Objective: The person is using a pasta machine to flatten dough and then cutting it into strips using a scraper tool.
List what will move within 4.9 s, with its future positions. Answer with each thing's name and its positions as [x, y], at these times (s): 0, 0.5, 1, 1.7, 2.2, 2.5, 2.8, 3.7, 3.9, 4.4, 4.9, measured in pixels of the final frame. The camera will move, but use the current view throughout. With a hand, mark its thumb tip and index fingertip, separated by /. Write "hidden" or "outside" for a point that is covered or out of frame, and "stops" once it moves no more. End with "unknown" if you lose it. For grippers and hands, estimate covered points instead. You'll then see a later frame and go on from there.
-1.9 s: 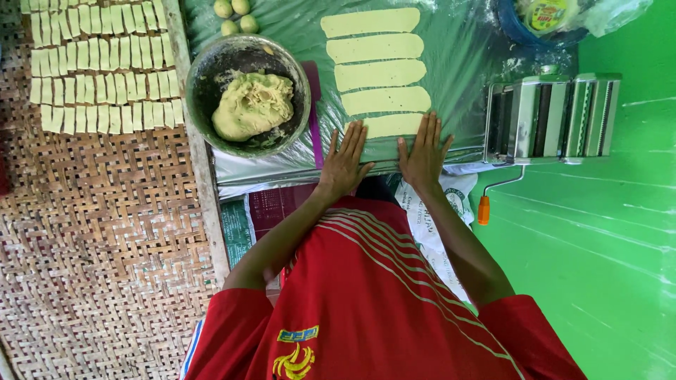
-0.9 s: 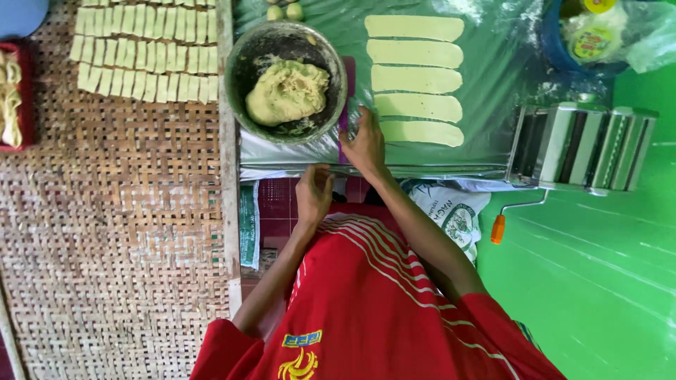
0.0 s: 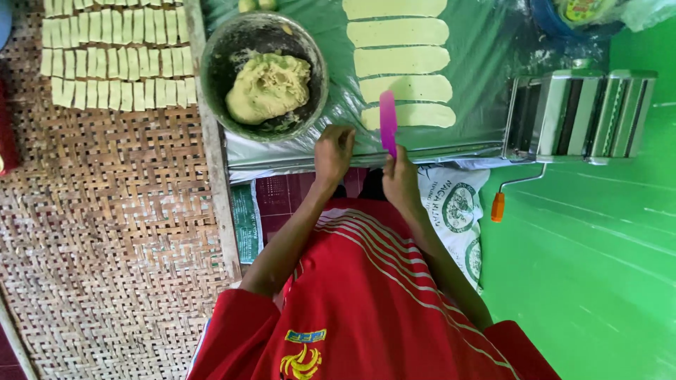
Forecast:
pink plastic scraper knife: [389, 133] [377, 136] [372, 143] [378, 151] [371, 143] [371, 146] [376, 162] [391, 135] [387, 126] [372, 119] [383, 117]
left hand: [354, 132]/[351, 129] [366, 124]/[362, 112] [364, 123]/[362, 116] [358, 124]/[355, 121] [362, 125]/[358, 120] [362, 126]/[357, 124] [356, 129]/[353, 127] [304, 97]/[302, 90] [289, 90]/[292, 83] [293, 94]/[277, 59] [288, 81]/[282, 58]
right hand: [387, 157]/[387, 151] [377, 161]/[376, 156] [371, 171]/[373, 170] [378, 178]/[378, 186] [370, 171]/[372, 174] [370, 176]/[372, 177] [382, 189]/[381, 196] [396, 156]/[386, 164] [390, 145]/[382, 156] [378, 138]/[372, 149] [387, 138]/[380, 145]

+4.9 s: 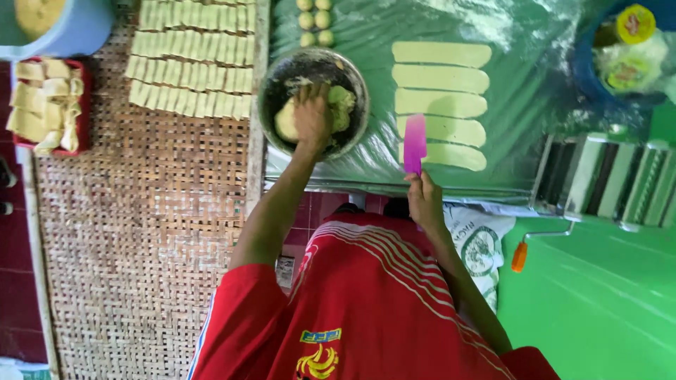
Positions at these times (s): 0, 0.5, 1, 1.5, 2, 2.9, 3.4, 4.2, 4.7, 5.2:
pink plastic scraper knife: [414, 155] [415, 164] [414, 164] [412, 164] [418, 167] [418, 164] [432, 178] [425, 165] stops
left hand: [328, 107]/[327, 86] [366, 130]/[373, 118] [402, 158]/[403, 141] [406, 155]/[406, 143] [409, 157]/[410, 144] [404, 161]/[408, 145] [413, 164]/[411, 147] [416, 165]/[419, 152] stops
right hand: [415, 176]/[407, 181] [408, 185]/[412, 184] [412, 186]/[414, 185] [407, 188]/[410, 187] [413, 193]/[415, 193] [413, 188]/[416, 188] [429, 202]/[427, 202] [421, 190]/[421, 189] stops

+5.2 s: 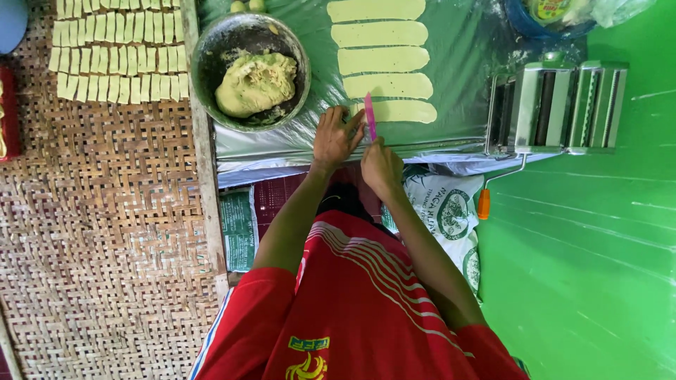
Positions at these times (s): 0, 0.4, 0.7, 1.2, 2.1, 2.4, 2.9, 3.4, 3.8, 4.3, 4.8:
pink plastic scraper knife: [372, 123] [375, 146] [382, 143] [380, 125] [379, 128] [380, 130] [379, 128] [389, 126] stops
left hand: [363, 124]/[363, 113] [362, 125]/[363, 113] [365, 127]/[371, 106] [371, 136]/[371, 110] [370, 136]/[371, 109] [371, 135]/[370, 109] [374, 149]/[373, 115] [378, 152]/[381, 115] stops
right hand: [369, 150]/[373, 151] [372, 171]/[376, 173] [382, 165]/[384, 169] [380, 149]/[382, 152] [374, 153]/[379, 153] [376, 159]/[381, 156] [376, 155]/[380, 155] [386, 148]/[389, 153] stops

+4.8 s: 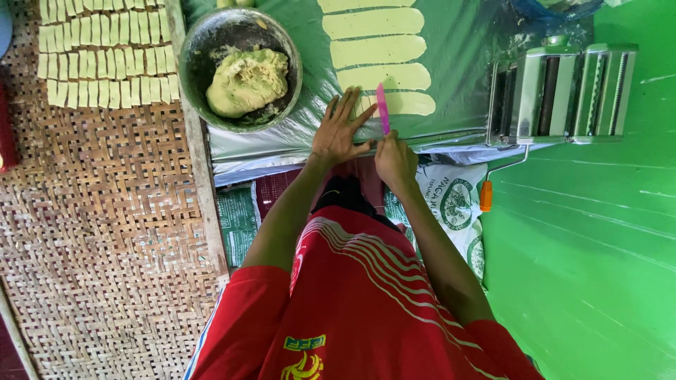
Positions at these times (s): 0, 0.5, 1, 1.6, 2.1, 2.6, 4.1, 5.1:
pink plastic scraper knife: [383, 114] [383, 113] [387, 133] [394, 114] [392, 113] [394, 114] [401, 131] [401, 115]
left hand: [375, 143]/[378, 105] [374, 143]/[378, 105] [376, 140]/[376, 101] [375, 140]/[376, 103] [374, 140]/[375, 102] [374, 141]/[367, 100] stops
right hand: [383, 141]/[387, 143] [383, 137]/[384, 140] [386, 159]/[390, 163] [395, 136]/[398, 142] [392, 137]/[395, 142] [395, 138]/[397, 144] [402, 153]/[403, 160] [401, 138]/[404, 141]

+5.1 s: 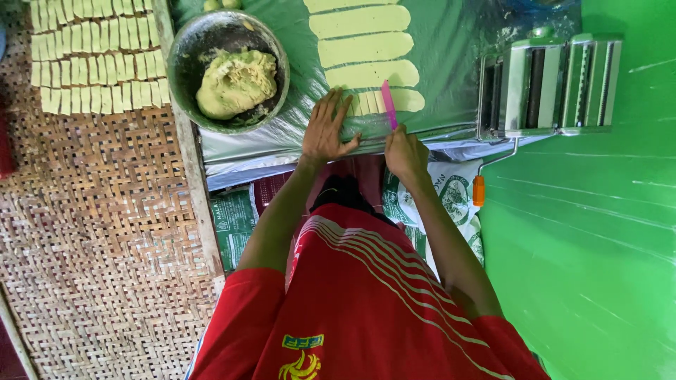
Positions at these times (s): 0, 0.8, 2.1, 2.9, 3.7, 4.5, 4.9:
pink plastic scraper knife: [390, 112] [390, 110] [393, 126] [397, 105] stops
left hand: [362, 135]/[352, 95] [387, 126]/[385, 94] [390, 130]/[386, 94] [392, 134]/[391, 96] [391, 136]/[390, 96] stops
right hand: [391, 134]/[395, 137] [390, 134]/[394, 138] [393, 151]/[395, 155] [397, 126]/[400, 132] stops

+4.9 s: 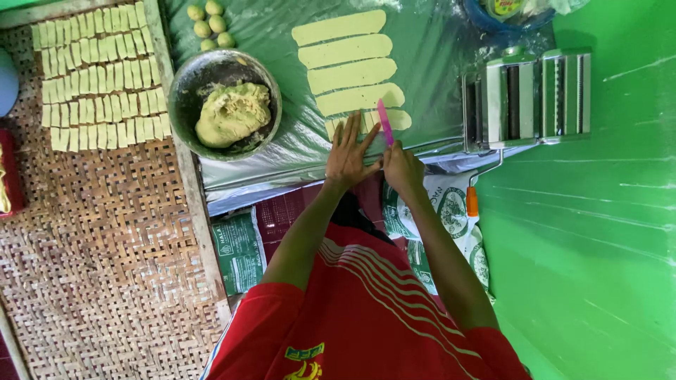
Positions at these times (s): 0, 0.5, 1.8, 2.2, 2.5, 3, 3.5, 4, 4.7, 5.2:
pink plastic scraper knife: [386, 128] [388, 129] [393, 132] stops
left hand: [382, 162]/[381, 124] [383, 163]/[381, 129] [384, 163]/[384, 127] [384, 163]/[383, 128] [386, 160]/[384, 125] [395, 153]/[388, 118] [395, 152]/[386, 117] [393, 150]/[385, 119] [394, 157]/[389, 121] [394, 160]/[390, 123]
right hand: [388, 150]/[392, 153] [391, 149]/[395, 155] [395, 151]/[399, 155] [397, 149]/[402, 154] [396, 153]/[402, 159] [398, 152]/[402, 158] [393, 150]/[397, 155] [396, 153]/[399, 161] stops

